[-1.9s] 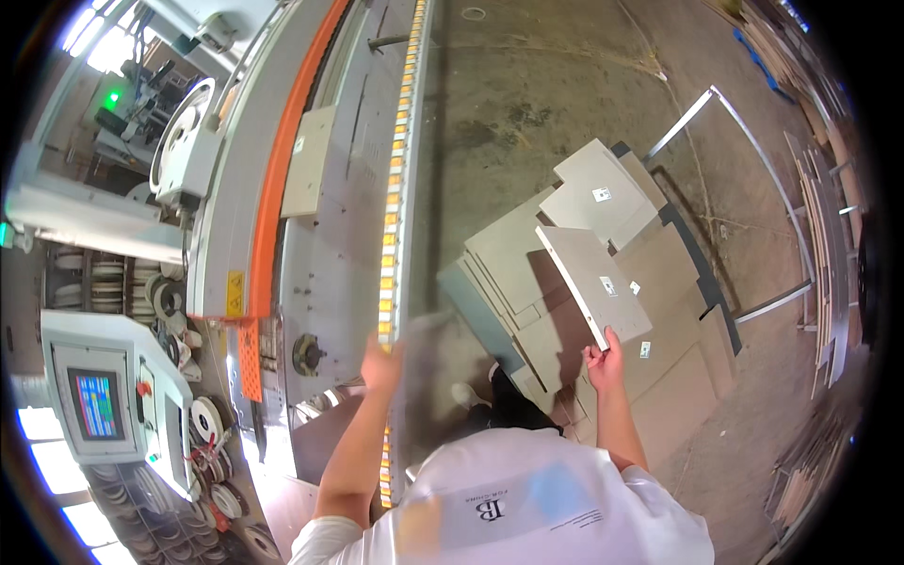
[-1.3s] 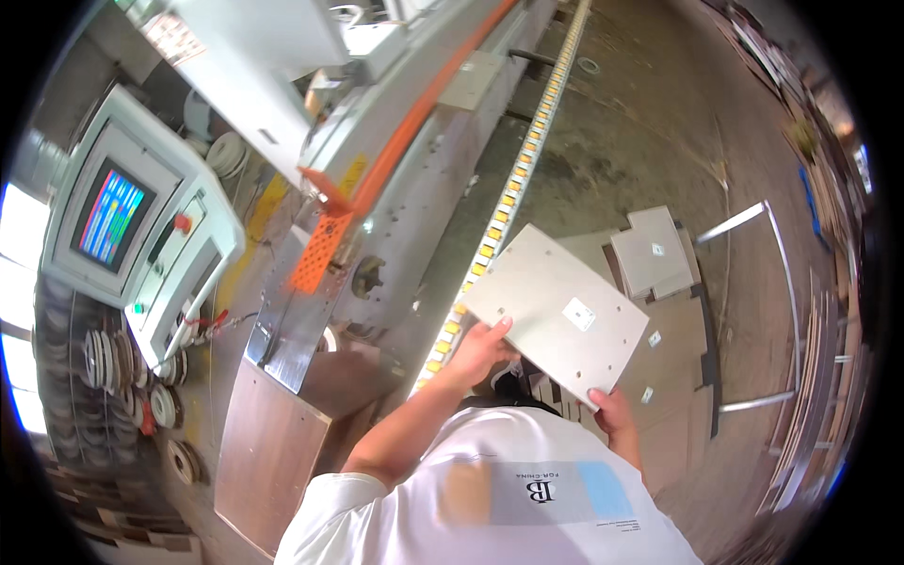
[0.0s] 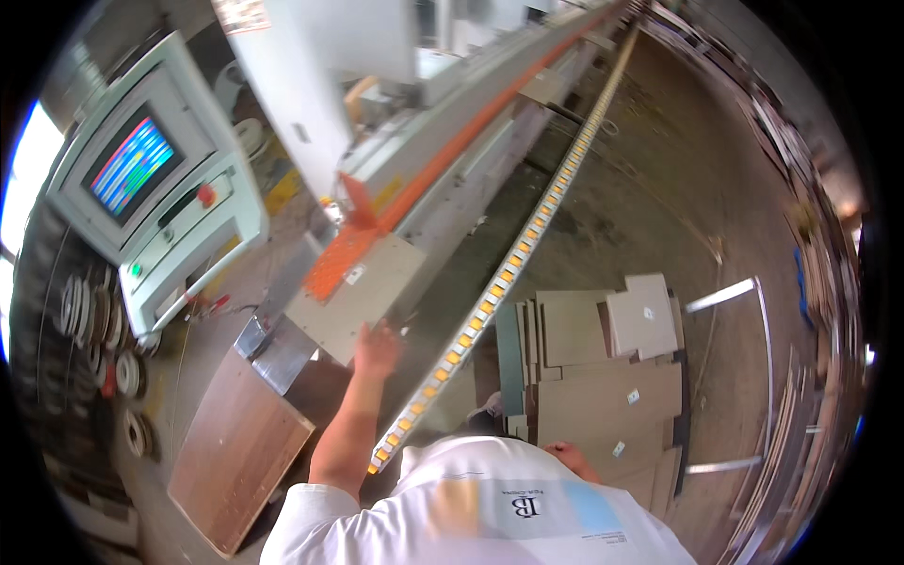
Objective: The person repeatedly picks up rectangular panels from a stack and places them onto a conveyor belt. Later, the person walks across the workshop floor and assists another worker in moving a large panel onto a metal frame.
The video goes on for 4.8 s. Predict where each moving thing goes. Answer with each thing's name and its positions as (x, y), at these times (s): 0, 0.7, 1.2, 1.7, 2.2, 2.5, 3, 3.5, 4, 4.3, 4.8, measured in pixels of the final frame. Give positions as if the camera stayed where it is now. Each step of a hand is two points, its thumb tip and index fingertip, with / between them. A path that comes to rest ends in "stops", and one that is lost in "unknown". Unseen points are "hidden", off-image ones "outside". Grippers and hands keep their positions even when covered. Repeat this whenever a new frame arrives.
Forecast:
beige panel with drilled holes: (359, 297) (525, 119) (525, 119) (525, 119) (525, 119) (525, 119) (525, 119) (525, 119) (525, 119) (525, 119) hidden
small beige labelled panel: (637, 323) (637, 323) (632, 317) (629, 333) (580, 347) (503, 343) (365, 340) (366, 314) (437, 253) (535, 142) (535, 142)
beige panel with drilled holes: (648, 285) (648, 285) (648, 285) (648, 285) (648, 285) (648, 285) (648, 285) (648, 285) (648, 285) (648, 285) (658, 301)
left hand: (363, 322)/(382, 319) (468, 334)/(454, 309) (460, 340)/(446, 316) (461, 340)/(447, 316) (507, 365)/(490, 354) (452, 377)/(446, 370) (363, 383)/(363, 378) (369, 351)/(344, 340) (397, 298)/(374, 287) (444, 324)/(428, 309) (458, 335)/(442, 318)
right hand: (545, 449)/(545, 451) (567, 405)/(562, 417) (618, 347)/(613, 351) (604, 376)/(606, 385) (562, 430)/(558, 420) (528, 419)/(526, 409) (523, 410)/(522, 407) (549, 437)/(549, 439) (551, 427)/(550, 430) (582, 388)/(577, 397) (634, 350)/(630, 364)

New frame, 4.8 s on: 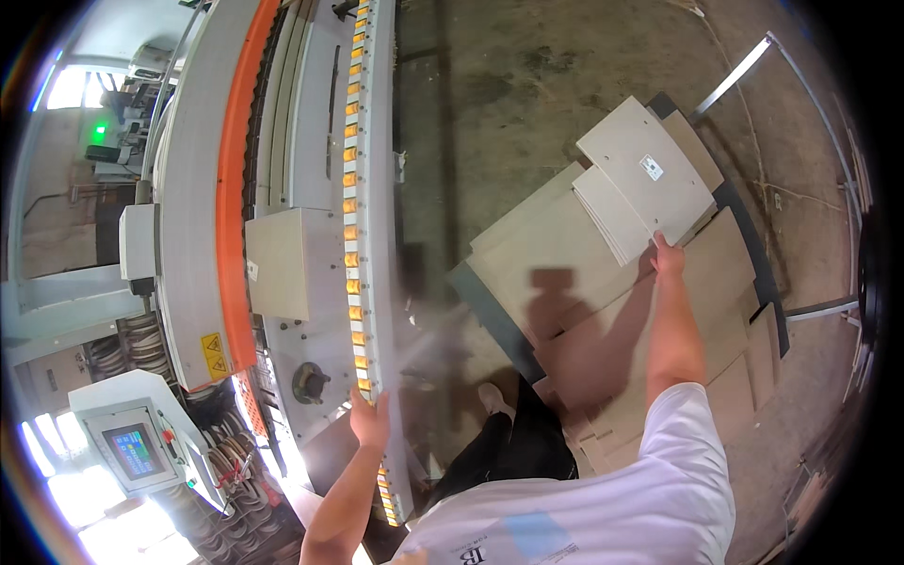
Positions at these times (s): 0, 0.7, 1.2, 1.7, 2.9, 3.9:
beige panel with drilled holes: (647, 169) (619, 327) (460, 441) (342, 448) (279, 382) (232, 116)
small beige labelled panel: (612, 215) (612, 215) (612, 215) (612, 215) (612, 215) (639, 178)
left hand: (385, 394)/(362, 385) (392, 387)/(368, 375) (390, 425)/(396, 410) (357, 462)/(359, 450) (319, 396)/(332, 391) (381, 373)/(361, 363)
right hand: (655, 231)/(661, 245) (602, 371)/(602, 371) (539, 488)/(543, 451) (458, 468)/(461, 451) (555, 399)/(559, 403) (622, 256)/(644, 252)

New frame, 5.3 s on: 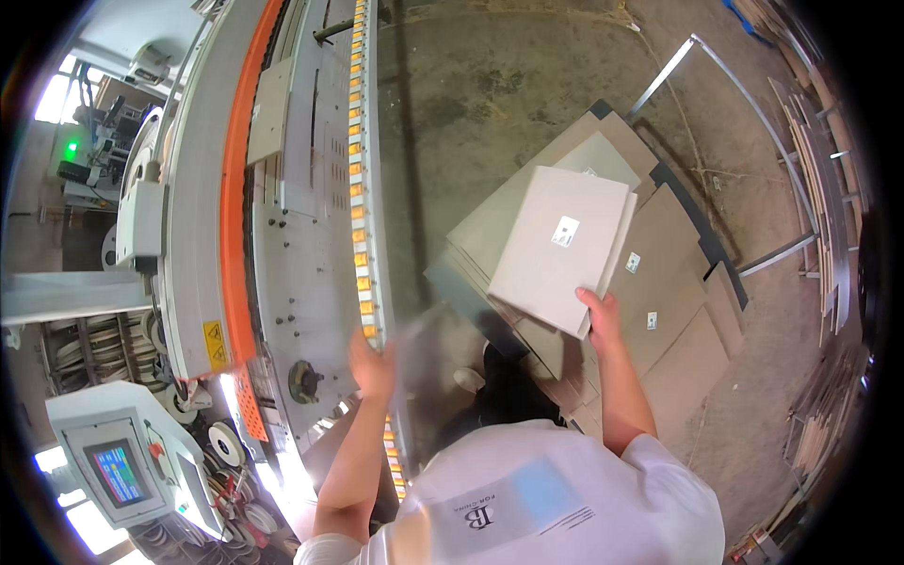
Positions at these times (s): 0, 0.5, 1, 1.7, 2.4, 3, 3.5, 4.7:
small beige labelled panel: (559, 247) (428, 389) (373, 455) (308, 457) (296, 386) (293, 70) stops
small beige labelled panel: (617, 247) (537, 300) (474, 341) (486, 321) (506, 323) (475, 351) (351, 410) (294, 418)
left hand: (390, 342)/(361, 328) (406, 387)/(412, 372) (375, 442)/(382, 427) (333, 452)/(339, 439) (306, 389)/(314, 379) (425, 423)/(434, 403) (372, 443)/(376, 432) (331, 426)/(307, 428)
right hand: (581, 291)/(579, 283) (542, 376)/(524, 372) (487, 410)/(464, 407) (516, 394)/(506, 381) (534, 393)/(525, 378) (526, 397)/(519, 382) (467, 421)/(462, 413) (541, 377)/(539, 375)

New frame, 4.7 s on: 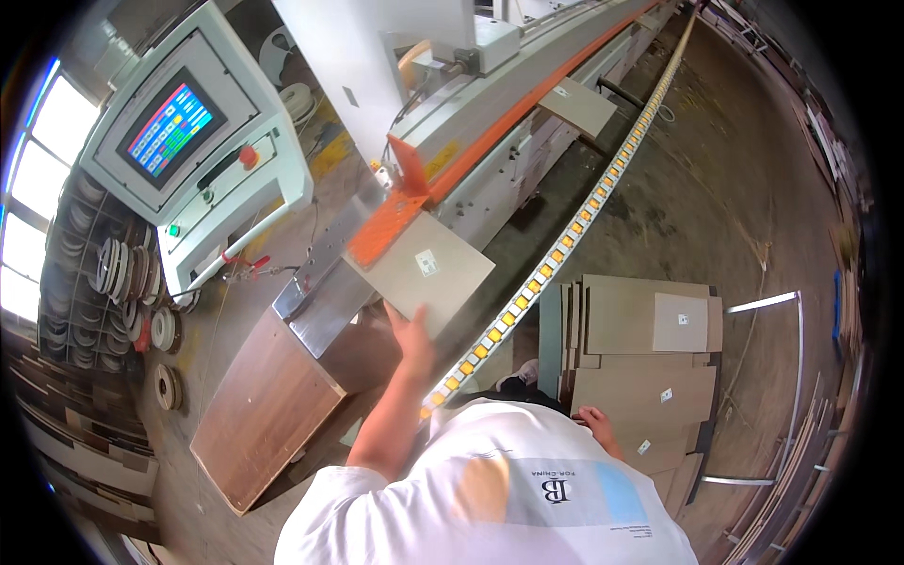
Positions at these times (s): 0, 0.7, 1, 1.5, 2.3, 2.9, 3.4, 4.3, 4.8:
small beige labelled panel: (424, 271) (488, 234) (593, 117) stops
small beige labelled panel: (681, 323) (681, 323) (681, 323) (688, 312) (691, 304) (582, 323) (400, 311) (471, 236) (549, 213)
left hand: (421, 309)/(390, 294) (444, 266)/(419, 255) (480, 295)/(466, 287) (503, 316)/(489, 300) (519, 315)/(507, 291) (504, 362)/(506, 352) (404, 349)/(408, 346) (451, 269)/(453, 269) (501, 350)/(507, 321)
right hand: (583, 410)/(578, 410) (577, 406)/(573, 409) (607, 376)/(601, 382) (647, 352)/(642, 365) (627, 379)/(623, 375) (569, 410)/(568, 396) (558, 396)/(562, 409) (594, 415)/(590, 424) (545, 501)/(539, 505)

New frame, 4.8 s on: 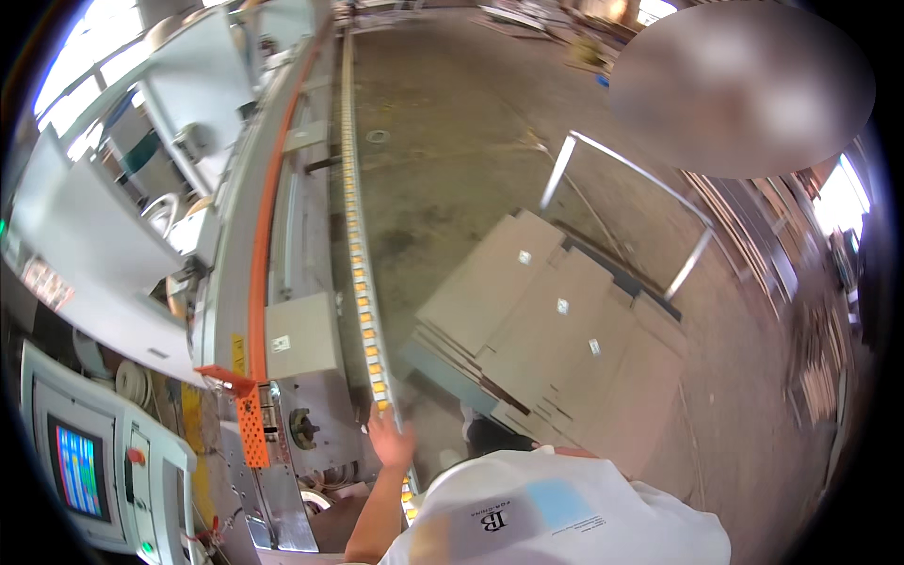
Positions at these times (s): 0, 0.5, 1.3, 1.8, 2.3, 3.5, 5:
metal platform cart loaded with boards: (544, 332) (544, 332) (544, 332) (544, 332) (544, 332) (593, 291) (610, 198)
left hand: (409, 425)/(389, 406) (431, 434)/(428, 415) (579, 506)/(573, 505) (664, 458)/(662, 456) (691, 413)/(683, 416) (681, 227)/(674, 234) (650, 178)/(649, 180)
right hand: (579, 458)/(581, 465) (578, 555)/(573, 561) outside (669, 546)/(664, 548) (719, 469)/(716, 472) (739, 289)/(737, 291) (682, 166)/(682, 169)

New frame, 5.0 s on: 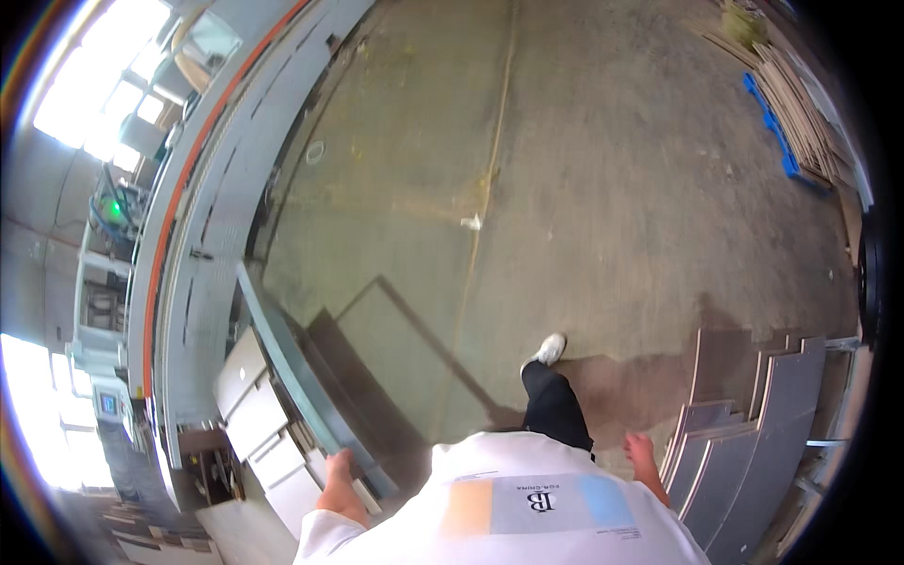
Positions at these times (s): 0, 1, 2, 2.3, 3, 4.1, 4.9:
metal platform cart loaded with boards: (290, 424) (317, 327) (400, 183) (418, 144) (455, 33) hidden outside
left hand: (350, 455)/(347, 455) (428, 300)/(424, 306) (490, 106)/(486, 111) (507, 78)/(499, 86) (545, 4)/(553, 6) outside outside
right hand: (628, 435)/(627, 437) (694, 246)/(692, 254) (666, 75)/(666, 78) (669, 69)/(669, 73) (642, 12)/(643, 16) outside outside

